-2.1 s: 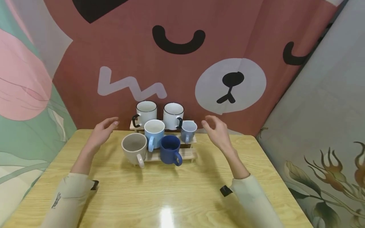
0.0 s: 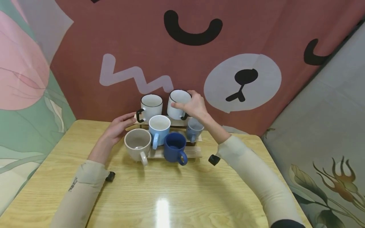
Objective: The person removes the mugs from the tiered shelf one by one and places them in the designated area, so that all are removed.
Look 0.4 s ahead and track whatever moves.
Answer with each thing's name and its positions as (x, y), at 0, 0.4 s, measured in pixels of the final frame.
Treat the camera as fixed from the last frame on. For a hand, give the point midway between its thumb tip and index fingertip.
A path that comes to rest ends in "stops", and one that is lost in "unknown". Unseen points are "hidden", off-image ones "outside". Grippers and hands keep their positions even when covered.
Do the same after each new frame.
white mug with black rim and handle: (179, 104) (185, 98)
right hand: (181, 98) (187, 92)

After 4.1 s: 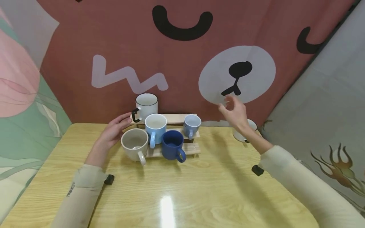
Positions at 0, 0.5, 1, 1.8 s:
right hand: (224, 100) (183, 97) (155, 102) (147, 101)

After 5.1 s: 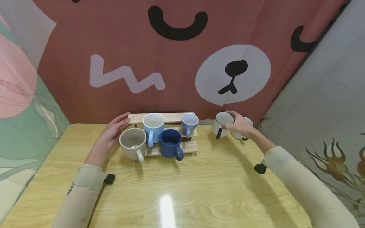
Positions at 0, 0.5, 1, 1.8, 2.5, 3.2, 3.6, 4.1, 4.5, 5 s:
small pale blue mug: (189, 124) (189, 124) (189, 124) (189, 124) (189, 124) (189, 123) (190, 123) (191, 125) (203, 128) (227, 136)

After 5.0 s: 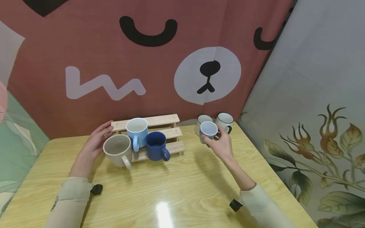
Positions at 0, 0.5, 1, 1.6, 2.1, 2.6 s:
small pale blue mug: (208, 132) (230, 136) (228, 136) stops
right hand: (208, 131) (231, 134) (230, 134) (230, 135) (236, 134) (228, 128)

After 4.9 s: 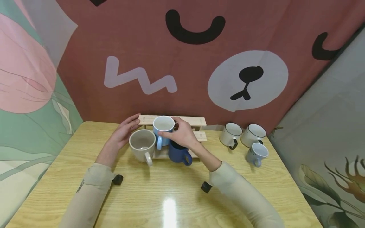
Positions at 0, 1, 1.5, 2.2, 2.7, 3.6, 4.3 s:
light blue mug with white interior: (163, 129) (165, 121) (170, 115) (200, 123) (228, 135) (236, 153) (238, 155)
right hand: (164, 126) (168, 116) (174, 111) (205, 117) (234, 131) (238, 152) (242, 153)

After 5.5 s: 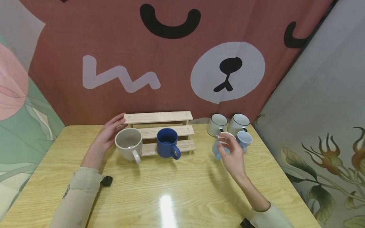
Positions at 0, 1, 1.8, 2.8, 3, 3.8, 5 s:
dark blue mug: (167, 142) (167, 142) (167, 142) (178, 138) (187, 133) (203, 124) (200, 128)
right hand: (220, 140) (180, 150) (176, 153) (187, 149) (196, 146) (204, 133) (205, 137)

